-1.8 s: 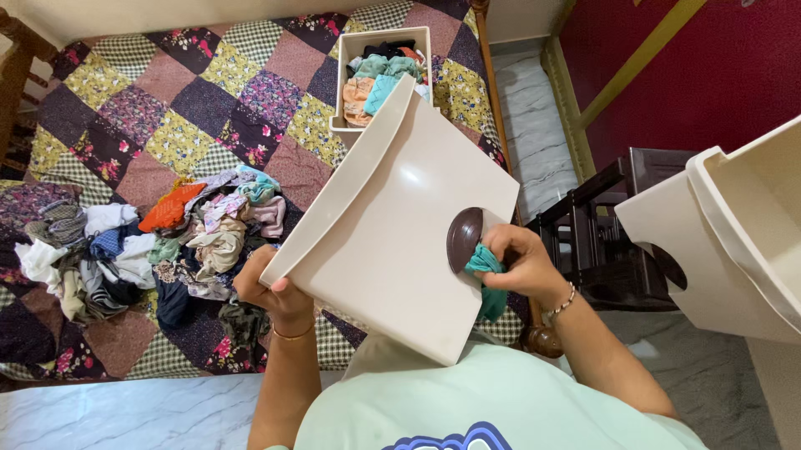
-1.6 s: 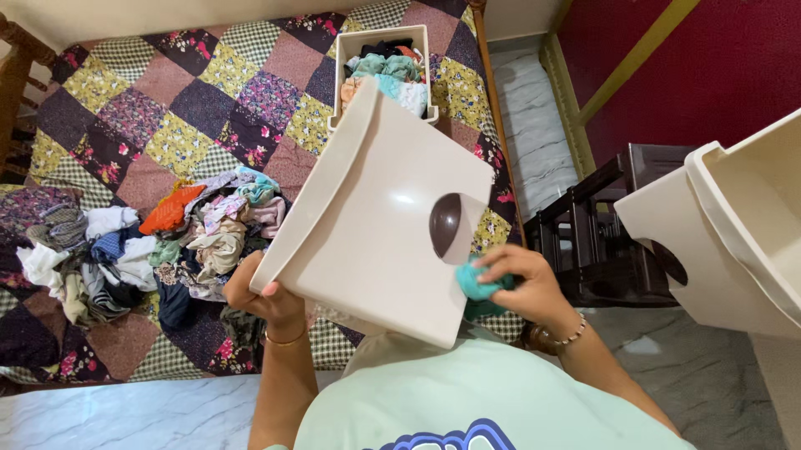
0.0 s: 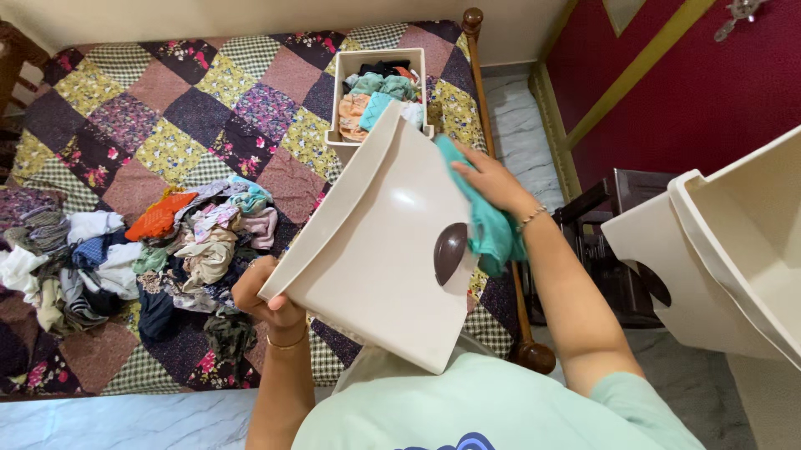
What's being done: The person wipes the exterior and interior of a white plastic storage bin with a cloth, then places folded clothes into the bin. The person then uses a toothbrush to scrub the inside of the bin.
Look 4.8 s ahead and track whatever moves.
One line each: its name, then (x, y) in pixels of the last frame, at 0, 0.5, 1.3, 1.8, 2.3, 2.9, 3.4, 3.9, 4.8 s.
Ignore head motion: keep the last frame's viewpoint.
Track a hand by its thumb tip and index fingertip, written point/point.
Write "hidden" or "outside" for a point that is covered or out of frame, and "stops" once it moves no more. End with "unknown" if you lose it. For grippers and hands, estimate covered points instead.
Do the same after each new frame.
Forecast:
white plastic storage bin: (382, 244) (383, 254) (371, 226) (391, 218) (402, 224) (403, 226) (384, 222) (376, 310) (370, 284)
teal cleaning cloth: (486, 219) (473, 272) (420, 291) (421, 334) (477, 229) (527, 137) (502, 235) (417, 288) (405, 295)
left hand: (280, 301)/(284, 280) (313, 230)/(315, 221) (376, 196)/(348, 216) (287, 234)/(302, 252) (356, 248)/(339, 271) (360, 275)/(337, 284) (245, 223)/(275, 221) (262, 339)/(290, 338) (328, 302)/(337, 305)
right hand: (455, 167)/(454, 143) (465, 231)/(456, 228) (403, 270)/(408, 232) (416, 326)/(404, 300) (432, 235)/(439, 224) (524, 148)/(524, 138) (520, 223)/(518, 206) (420, 281)/(417, 267) (357, 313)/(345, 299)

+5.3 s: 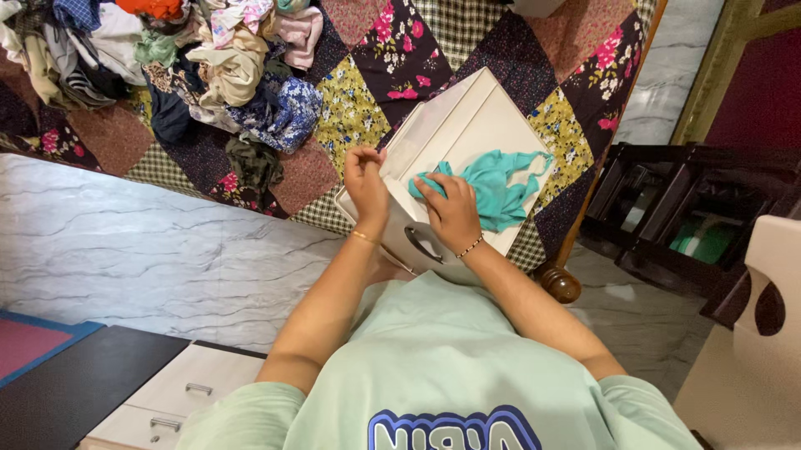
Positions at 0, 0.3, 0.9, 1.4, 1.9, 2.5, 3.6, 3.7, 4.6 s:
white plastic storage bin: (457, 169) (453, 162) (466, 171) (476, 171) (476, 168) (470, 175) (492, 173) (492, 174) (510, 181)
teal cleaning cloth: (492, 188) (487, 187) (507, 177) (544, 129) (559, 126) (549, 143) (531, 206) (533, 211) (552, 252)
left hand: (374, 156)/(378, 155) (375, 162)/(389, 176) (418, 169)/(417, 183) (439, 179)/(420, 187) (446, 178)/(430, 186) (449, 177)/(435, 185) (439, 174)/(431, 186) (440, 173)/(432, 185) (447, 176)/(445, 180)
right hand: (427, 201)/(415, 181) (420, 204)/(409, 186) (449, 203)/(437, 190) (493, 117)/(487, 107) (516, 87)/(515, 75) (504, 137)/(506, 126) (465, 227)/(464, 203) (476, 241)/(470, 218) (518, 291)/(506, 276)

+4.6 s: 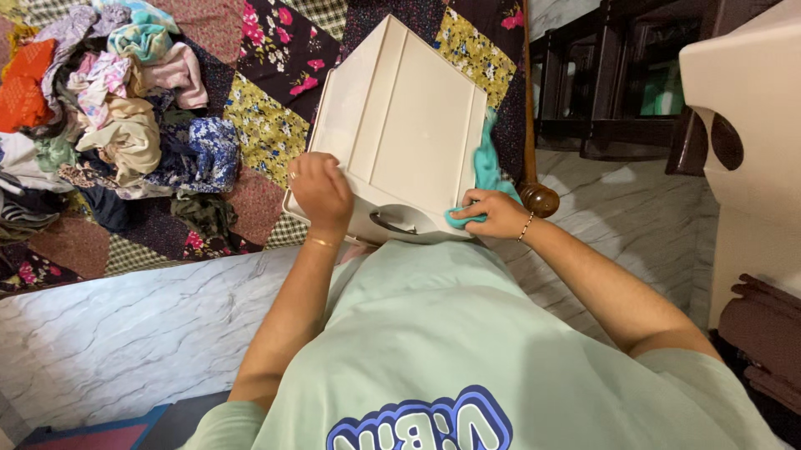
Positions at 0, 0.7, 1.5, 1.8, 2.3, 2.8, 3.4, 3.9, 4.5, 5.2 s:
white plastic storage bin: (394, 131) (397, 127) (395, 118) (397, 121) (392, 124) (396, 122) (393, 124) (395, 128) (395, 127) (373, 124)
teal cleaning cloth: (486, 175) (477, 156) (484, 114) (479, 138) (468, 95) (471, 165) (470, 198) (482, 191) (486, 94) (458, 53)
left hand: (330, 157)/(333, 161) (440, 232)/(437, 188) (445, 224)/(439, 165) (444, 229)/(441, 164) (447, 230)/(441, 167) (448, 227)/(439, 166) (439, 232)/(438, 171) (442, 228)/(435, 167) (446, 227)/(435, 164) (441, 225)/(430, 159)
right hand: (470, 227)/(453, 218) (457, 164)/(448, 153) (462, 118)/(452, 111) (471, 117)/(472, 108) (467, 85)/(465, 80) (463, 171)/(459, 162) (449, 194)/(446, 186) (456, 208)/(448, 200) (464, 85)/(457, 80) (395, 50)/(396, 42)

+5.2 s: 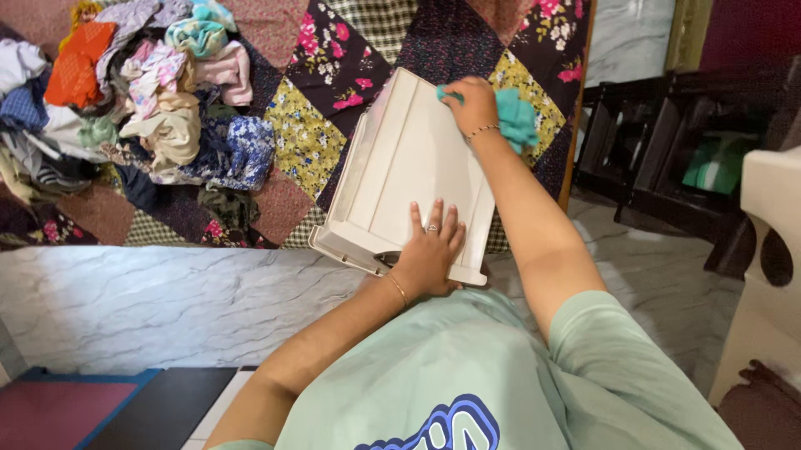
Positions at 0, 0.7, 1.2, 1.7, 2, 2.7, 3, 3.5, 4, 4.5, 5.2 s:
white plastic storage bin: (411, 179) (411, 177) (396, 185) (405, 183) (406, 182) (424, 177) (424, 179) (425, 180) (421, 175) (426, 175) (388, 165)
teal cleaning cloth: (507, 115) (517, 109) (457, 71) (462, 90) (523, 151) (505, 193) (479, 261) (498, 252) (486, 256) (498, 193) (487, 99)
left hand: (458, 291)/(461, 223) (458, 289)/(459, 222) (456, 283)/(461, 218) (452, 285)/(458, 221) (457, 288)/(460, 223) (458, 291)/(462, 226) (456, 292)/(461, 227) (460, 293)/(463, 227) (459, 290)/(464, 224) (465, 289)/(466, 223) (317, 182)/(289, 175)
right hand: (445, 100)/(447, 93) (497, 126)/(493, 121) (403, 68)/(403, 62) (465, 108)/(447, 92) (522, 148)/(517, 134) (497, 197)/(497, 178) (477, 270)/(472, 253) (479, 273)/(475, 262) (475, 275)/(470, 265) (493, 200)/(491, 192) (441, 106)/(442, 93)

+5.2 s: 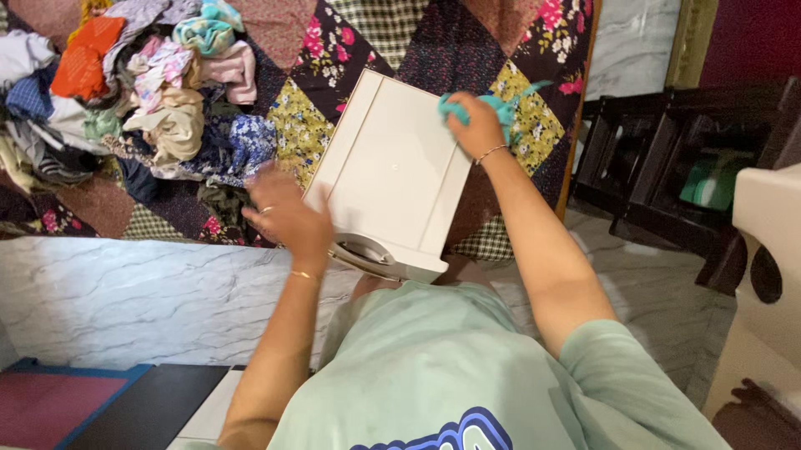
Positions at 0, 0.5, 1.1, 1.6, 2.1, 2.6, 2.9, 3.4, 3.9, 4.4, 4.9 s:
white plastic storage bin: (390, 175) (392, 174) (372, 170) (378, 171) (397, 171) (400, 169) (392, 179) (363, 173) (382, 173) (371, 205) (371, 198)
teal cleaning cloth: (494, 115) (475, 100) (436, 115) (432, 169) (495, 191) (520, 127) (516, 124) (532, 174) (487, 193) (433, 263) (381, 302)
left hand: (318, 189)/(289, 181) (306, 183)/(315, 192) (309, 174)/(322, 185) (314, 182)/(325, 192) (319, 188)/(326, 200) (326, 189)/(325, 202) (327, 199)/(342, 214) (339, 318)/(333, 294) (352, 238)/(334, 210) (333, 126)/(332, 108) (334, 129)/(336, 125)
right hand: (448, 119)/(449, 106) (416, 90)/(414, 79) (385, 139)/(380, 129) (400, 223)/(383, 215) (456, 226)/(455, 218) (488, 119)/(492, 110) (515, 80)/(520, 72) (520, 115)/(540, 105) (418, 190)/(424, 173) (394, 258)/(402, 240) (388, 295)/(390, 289)

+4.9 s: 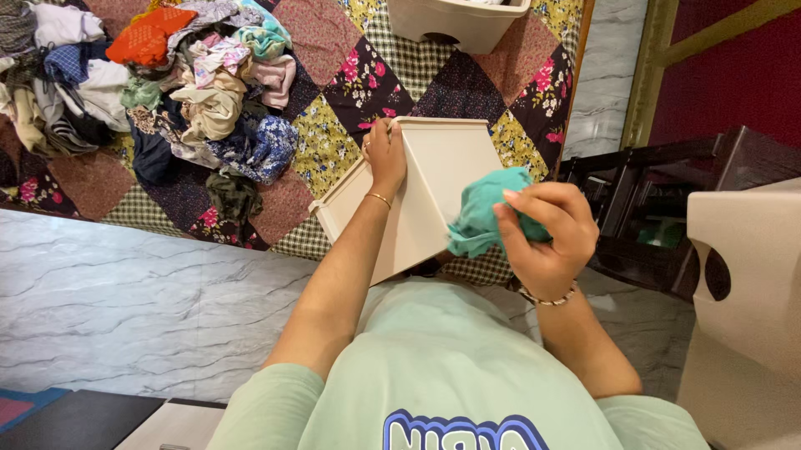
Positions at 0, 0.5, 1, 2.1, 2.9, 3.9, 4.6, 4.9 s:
white plastic storage bin: (413, 194) (412, 224) (414, 220) (423, 197) (425, 169) (455, 167) (449, 157) (450, 121)
teal cleaning cloth: (492, 210) (442, 184) (474, 175) (478, 200) (457, 197) (414, 227) (529, 163) (464, 167)
left hand: (397, 126)/(395, 126) (387, 157)/(389, 165) (365, 165)/(375, 174) (372, 137)/(370, 160) (389, 99)/(388, 119) (403, 129)/(408, 130) (406, 116)/(417, 144) (448, 136)/(433, 164)
right hand: (497, 206)/(508, 193) (419, 172)/(418, 156) (416, 168)/(410, 153) (445, 222)/(450, 198) (433, 210)/(426, 184) (396, 272)/(382, 253) (548, 140)/(562, 124) (465, 218)/(469, 167)

